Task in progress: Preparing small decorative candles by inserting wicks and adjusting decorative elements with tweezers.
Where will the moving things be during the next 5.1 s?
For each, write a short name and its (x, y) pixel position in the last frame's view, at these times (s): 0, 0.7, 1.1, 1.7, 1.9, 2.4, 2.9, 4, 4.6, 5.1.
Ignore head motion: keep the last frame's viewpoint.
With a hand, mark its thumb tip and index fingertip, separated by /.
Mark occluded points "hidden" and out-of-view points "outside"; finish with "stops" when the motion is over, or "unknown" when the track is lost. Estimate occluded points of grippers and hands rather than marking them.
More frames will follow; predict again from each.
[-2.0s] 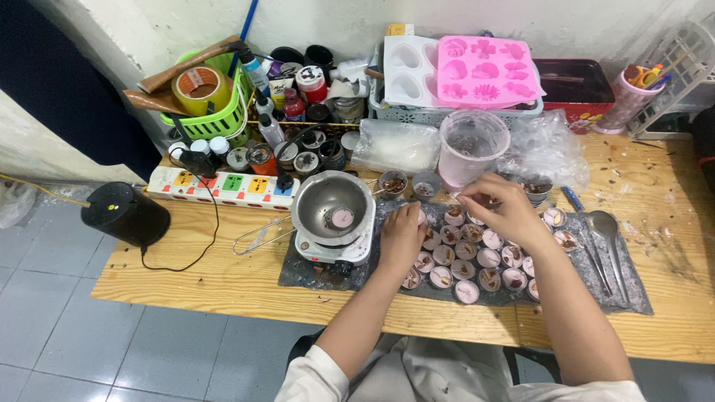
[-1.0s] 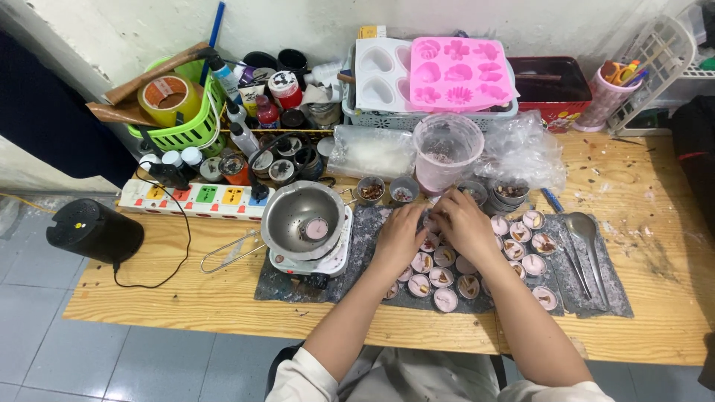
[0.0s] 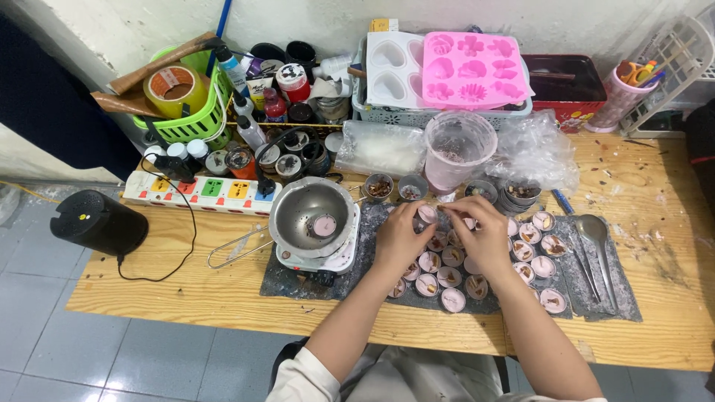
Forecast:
metal tweezers: (584, 267) (584, 267) (584, 267) (584, 267) (584, 267) (584, 267) (584, 267) hidden (599, 249) (464, 212)
pink tealight candle: (427, 213) (418, 214) (413, 214) (412, 221) (413, 221) (403, 217) (393, 214) stops
pink tealight candle: (460, 219) (460, 219) (460, 219) (460, 219) (460, 219) (460, 219) (460, 219) (474, 214) (444, 212) (434, 207)
left hand: (434, 227)/(423, 202) (434, 235)/(422, 209) (415, 225)/(402, 197) (404, 222)/(399, 200) (405, 224)/(407, 208) (423, 221)/(426, 207) (445, 239)/(447, 224) (475, 223)/(466, 196) (447, 225)/(445, 197) (443, 222)/(435, 192)
right hand: (449, 213)/(446, 203) (399, 185)/(390, 175) (454, 205)/(445, 194) (477, 219)/(471, 204) (473, 222)/(468, 207) (473, 225)/(474, 219) (469, 223)/(476, 223) (579, 224)/(585, 223) (585, 261)/(602, 262) (472, 223)/(467, 210)

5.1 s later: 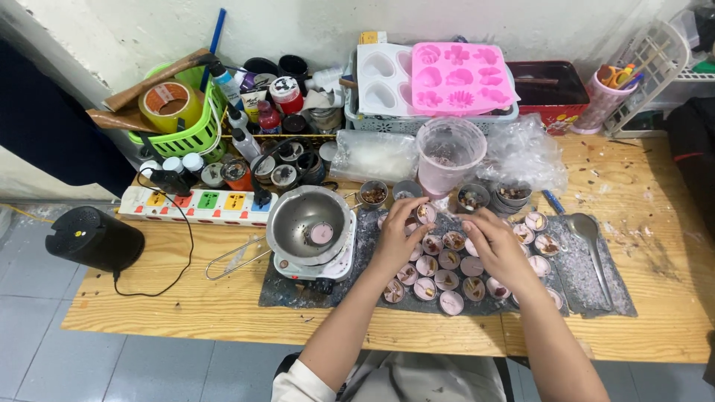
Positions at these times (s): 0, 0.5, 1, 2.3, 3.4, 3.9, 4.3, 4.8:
metal tweezers: (454, 218) (448, 218) (455, 222) (436, 203) (455, 205) (460, 228) (458, 238) (448, 230)
pink tealight candle: (425, 213) (427, 215) (430, 217) (426, 221) (414, 212) (431, 234) (434, 238) (408, 231)
left hand: (435, 227)/(426, 199) (434, 227)/(430, 199) (437, 230)/(430, 200) (433, 236)/(423, 208) (425, 218)/(415, 198) (438, 249)/(436, 218) (440, 252)/(437, 223) (413, 236)/(413, 214)
right hand: (463, 228)/(458, 215) (454, 234)/(454, 219) (456, 235)/(452, 223) (441, 213)/(440, 203) (460, 214)/(466, 202) (446, 237)/(453, 222) (446, 243)/(447, 231) (450, 235)/(448, 221)

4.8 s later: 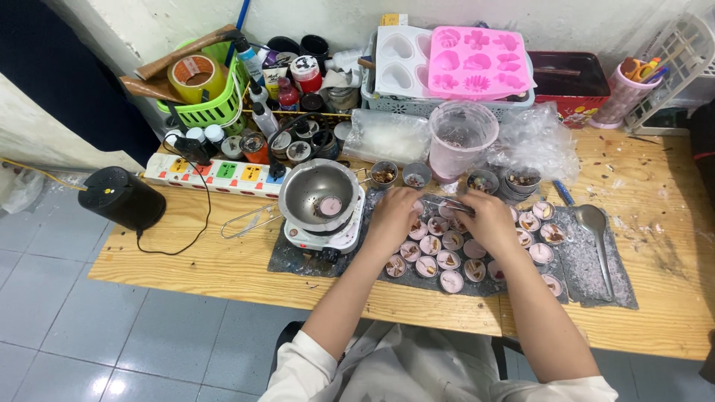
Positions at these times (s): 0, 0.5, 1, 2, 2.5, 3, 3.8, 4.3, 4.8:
metal tweezers: (455, 205) (444, 200) (430, 195) (456, 201) (459, 194) (460, 190) stops
pink tealight candle: (416, 208) hidden hidden (431, 192) stops
pink tealight candle: (418, 229) (418, 229) (418, 229) (418, 219) (443, 196) (446, 194) stops
left hand: (421, 212)/(422, 191) (418, 210)/(415, 196) (418, 209)/(413, 190) (417, 216)/(416, 208) (436, 193)/(437, 184) (421, 180)/(420, 173) (441, 185)/(439, 177) (442, 192)/(442, 185) (442, 188)/(438, 185)
right hand: (457, 213)/(456, 199) (451, 211)/(451, 198) (435, 202)/(435, 191) (450, 208)/(453, 195) (442, 212)/(448, 186) (445, 210)/(456, 184) (451, 205)/(462, 179) (450, 206)/(460, 181) (447, 207)/(458, 184)

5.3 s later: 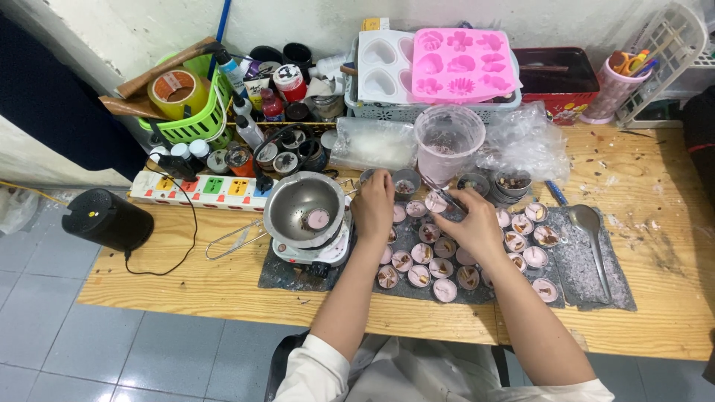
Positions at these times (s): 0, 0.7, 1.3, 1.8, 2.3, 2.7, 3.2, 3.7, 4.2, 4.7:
metal tweezers: (447, 198) (448, 203) (446, 208) (442, 216) (432, 221) (455, 205) (443, 209) (434, 216) (423, 193) (402, 185)
pink tealight candle: (436, 202) (439, 209) (439, 212) (418, 211) stops
pink tealight candle with dried petals: (390, 236) (390, 236) (390, 236) (390, 236) (390, 236) (405, 201) (410, 204) (406, 203) (413, 211) (410, 213)
left hand: (388, 178)/(385, 179) (412, 223)/(413, 197) (407, 221)/(420, 198) (394, 241)/(386, 219) (397, 245)/(383, 222) (414, 213)/(403, 182) (416, 218)/(408, 190) (415, 215)/(402, 190) (422, 223)/(407, 203) (417, 225)/(405, 206)
right hand: (435, 215)/(449, 192) (437, 218)/(452, 199) (435, 224)/(449, 203) (434, 221)/(443, 211) (420, 228)/(429, 217) (445, 206)/(449, 195) (439, 220)/(442, 208) (432, 220)/(437, 213) (426, 198)/(431, 194) (398, 190)/(414, 186)

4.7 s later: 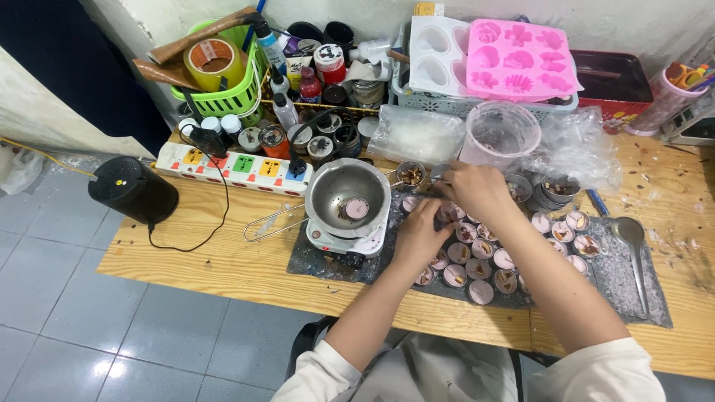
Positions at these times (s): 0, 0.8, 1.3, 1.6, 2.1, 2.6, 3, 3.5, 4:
metal tweezers: (442, 182) (484, 224) (476, 226) (484, 224) (442, 178) (443, 179) (444, 180) hidden hidden
pink tealight candle with dried petals: (449, 212) (444, 204) (445, 205) (446, 205) (449, 214) (449, 214) (458, 230) stops
left hand: (456, 226)/(445, 204) (451, 216)/(444, 188) (449, 219)/(448, 191) (453, 218)/(445, 192) (458, 228)/(446, 205) (459, 227)/(447, 206) (466, 244)/(462, 220) stops
right hand: (439, 187)/(455, 185) (476, 224)/(487, 220) (470, 229)/(477, 226) (478, 222)/(486, 222) (437, 179)/(447, 176) (440, 179)/(454, 179) (442, 184)/(448, 178) (440, 179)/(444, 180) (441, 175)/(453, 171)

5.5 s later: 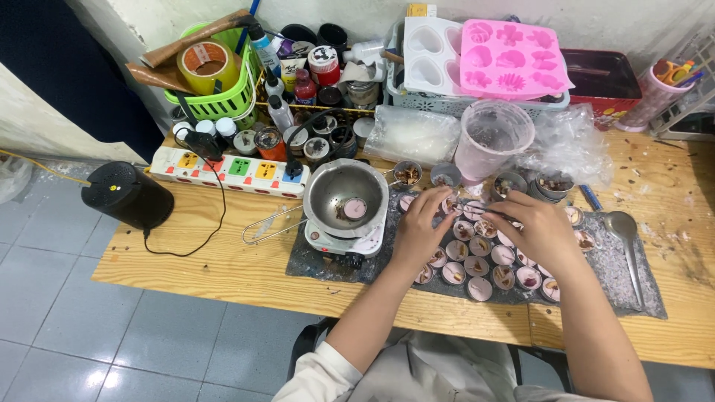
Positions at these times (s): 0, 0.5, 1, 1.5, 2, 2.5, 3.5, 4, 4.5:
metal tweezers: (487, 211) (491, 217) (483, 205) (437, 176) (448, 172) (452, 181) (467, 205) (464, 206) (437, 218)
pink tealight candle with dried petals: (449, 203) (450, 204) (450, 209) (452, 216) (454, 220) (457, 226) (453, 217) (452, 218) (419, 228)
left hand: (455, 215)/(450, 191) (458, 216)/(445, 192) (457, 221)/(442, 200) (461, 228)/(449, 210) (464, 233)/(453, 213) (463, 241)/(456, 217) (459, 230)/(450, 204) (462, 231)/(452, 207) (421, 266)/(414, 241)
right hand: (486, 219)/(491, 212) (486, 219)/(488, 213) (484, 208)/(486, 202) (435, 178)/(442, 177) (442, 181)/(451, 173) (450, 184)/(461, 184) (467, 218)/(466, 207) (463, 220)/(465, 207) (432, 228)/(430, 217)

